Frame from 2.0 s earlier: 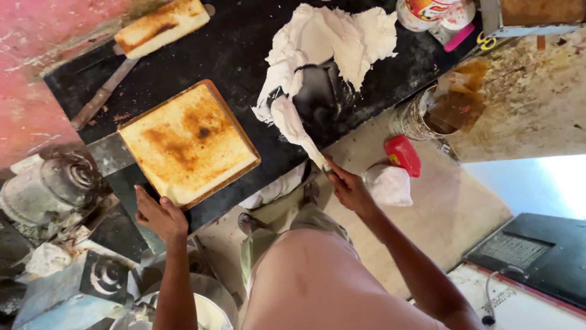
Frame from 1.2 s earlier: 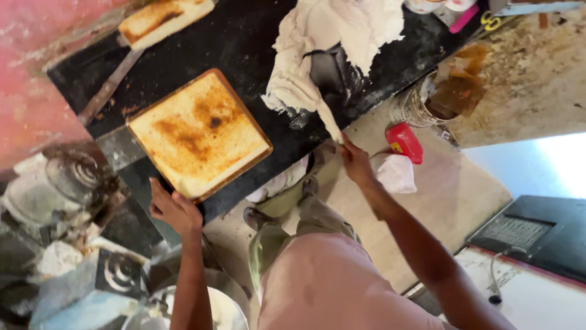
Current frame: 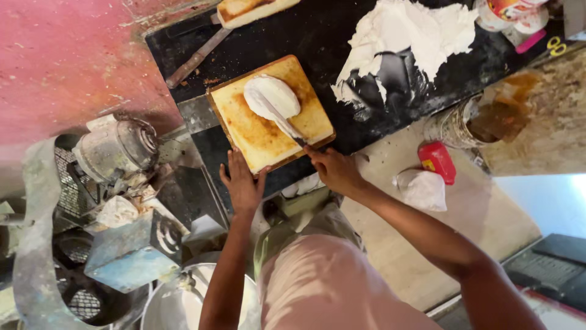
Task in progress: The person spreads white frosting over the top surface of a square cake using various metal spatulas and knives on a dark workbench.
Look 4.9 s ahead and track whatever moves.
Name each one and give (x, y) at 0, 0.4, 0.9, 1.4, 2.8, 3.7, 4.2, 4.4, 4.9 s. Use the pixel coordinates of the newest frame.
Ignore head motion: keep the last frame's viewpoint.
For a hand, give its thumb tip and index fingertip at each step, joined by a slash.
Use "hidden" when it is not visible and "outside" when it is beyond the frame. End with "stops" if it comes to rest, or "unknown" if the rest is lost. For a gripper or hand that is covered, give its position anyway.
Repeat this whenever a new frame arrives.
long metal spatula with wooden handle: (300, 142) (299, 138) (321, 126) (318, 122) (333, 119) (336, 155) (411, 99) (401, 144) (399, 140)
right hand: (319, 162)/(308, 144) (304, 154)/(298, 148) (333, 149)/(317, 126) (323, 144)/(320, 127) (345, 142)/(331, 122) (353, 175)/(345, 165) (415, 106)/(412, 90) (410, 152)/(403, 139) (412, 152)/(407, 138)

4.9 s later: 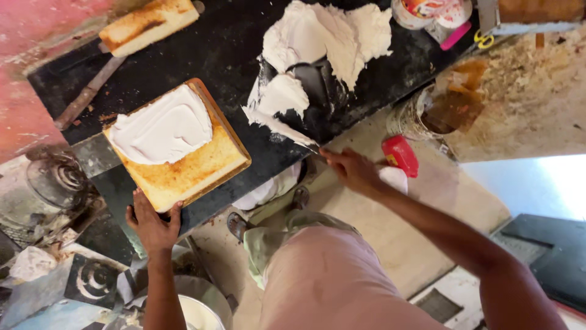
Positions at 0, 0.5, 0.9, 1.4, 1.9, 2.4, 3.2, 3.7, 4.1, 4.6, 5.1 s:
long metal spatula with wooden handle: (317, 148) (343, 86) (357, 82) (340, 122) (318, 149) (320, 131) (309, 156) (295, 163) (256, 147) (231, 171) (236, 157)
left hand: (177, 202)/(138, 189) (176, 202)/(136, 188) (179, 204)/(141, 188) (179, 204)/(139, 191) (179, 205)/(140, 193) (177, 195)/(138, 180) (180, 198)/(141, 185) (178, 195)/(139, 184) (178, 192)/(138, 180) (173, 193)/(134, 179) (172, 191)/(135, 177)
right hand: (332, 159)/(323, 146) (349, 117)/(344, 112) (357, 108)/(353, 104) (349, 144)/(346, 124) (321, 155)/(319, 144) (335, 153)/(327, 129) (313, 170)/(313, 150) (307, 175)/(297, 156) (277, 164)/(256, 151) (250, 185)/(227, 171) (256, 182)/(232, 160)

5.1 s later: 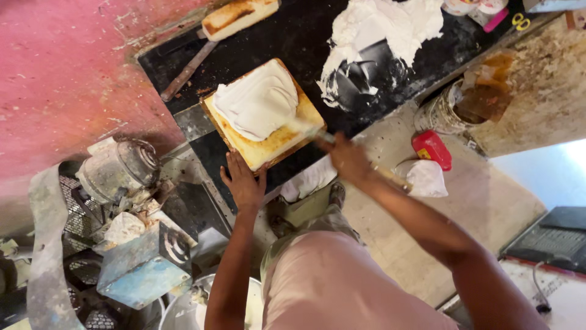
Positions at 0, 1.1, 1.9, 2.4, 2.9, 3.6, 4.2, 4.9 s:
long metal spatula with wooden handle: (323, 137) (304, 122) (332, 103) (295, 148) (298, 125) (306, 168) (322, 149) (370, 101)
right hand: (339, 159)/(319, 139) (313, 140)/(298, 126) (340, 118)/(327, 105) (305, 160)/(295, 150) (309, 136)/(296, 125) (325, 185)/(313, 172) (334, 163)/(322, 152) (379, 117)/(372, 103)

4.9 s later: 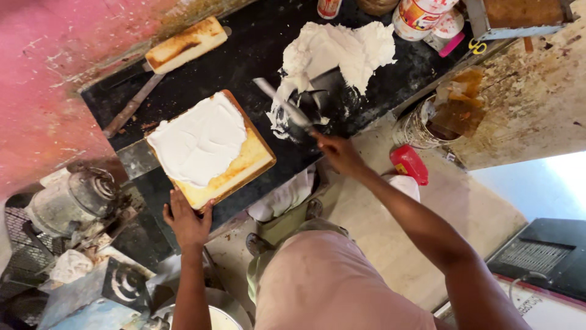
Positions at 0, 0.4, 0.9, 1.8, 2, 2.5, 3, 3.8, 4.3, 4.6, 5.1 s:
long metal spatula with wooden handle: (310, 129) (320, 140) (277, 141) (250, 152) (220, 181) (332, 130) (326, 161) (238, 204) (228, 221) (275, 184) (252, 196)
right hand: (320, 145)/(313, 131) (330, 149)/(321, 141) (286, 154)/(278, 140) (253, 166)/(250, 158) (226, 193)/(220, 182) (336, 135)/(331, 120) (334, 166)/(325, 156) (258, 222)/(243, 209) (246, 241)/(235, 226) (289, 204)/(274, 187) (266, 214)/(260, 203)

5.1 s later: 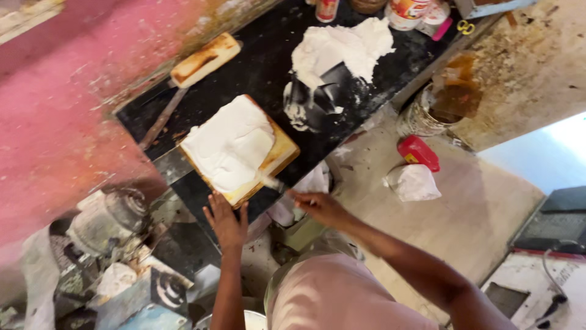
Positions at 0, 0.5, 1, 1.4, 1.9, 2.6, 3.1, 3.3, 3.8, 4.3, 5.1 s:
long metal spatula with wooden handle: (284, 190) (349, 132) (327, 158) (293, 192) (306, 171) (294, 184) (345, 80) (340, 94) (342, 110) (331, 130) (347, 151)
right hand: (299, 205)/(292, 196) (350, 134)/(345, 123) (342, 166)/(330, 157) (308, 205)/(298, 196) (315, 187)/(308, 181) (306, 196)/(298, 185) (354, 88)/(344, 71) (343, 98)/(339, 91) (351, 127)/(343, 109) (335, 137)/(326, 125) (356, 158)/(349, 146)

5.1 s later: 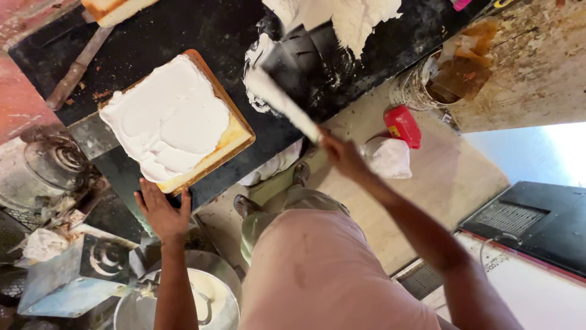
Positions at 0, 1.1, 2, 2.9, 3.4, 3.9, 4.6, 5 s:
long metal spatula with wooden handle: (317, 137) (321, 96) (288, 96) (251, 129) (335, 122) (320, 148) (235, 197) (275, 177)
left hand: (186, 191)/(149, 180) (173, 193)/(139, 181) (270, 150)/(279, 160) (245, 172)/(254, 181) (279, 202)/(268, 182) (164, 197)/(128, 187) (159, 191)/(131, 177) (174, 192)/(144, 176)
right hand: (326, 148)/(320, 131) (330, 118)/(320, 88) (288, 95)/(285, 94) (328, 64)/(328, 59) (343, 144)/(340, 129) (325, 156)/(319, 154) (241, 212)/(234, 202) (278, 193)/(273, 183)

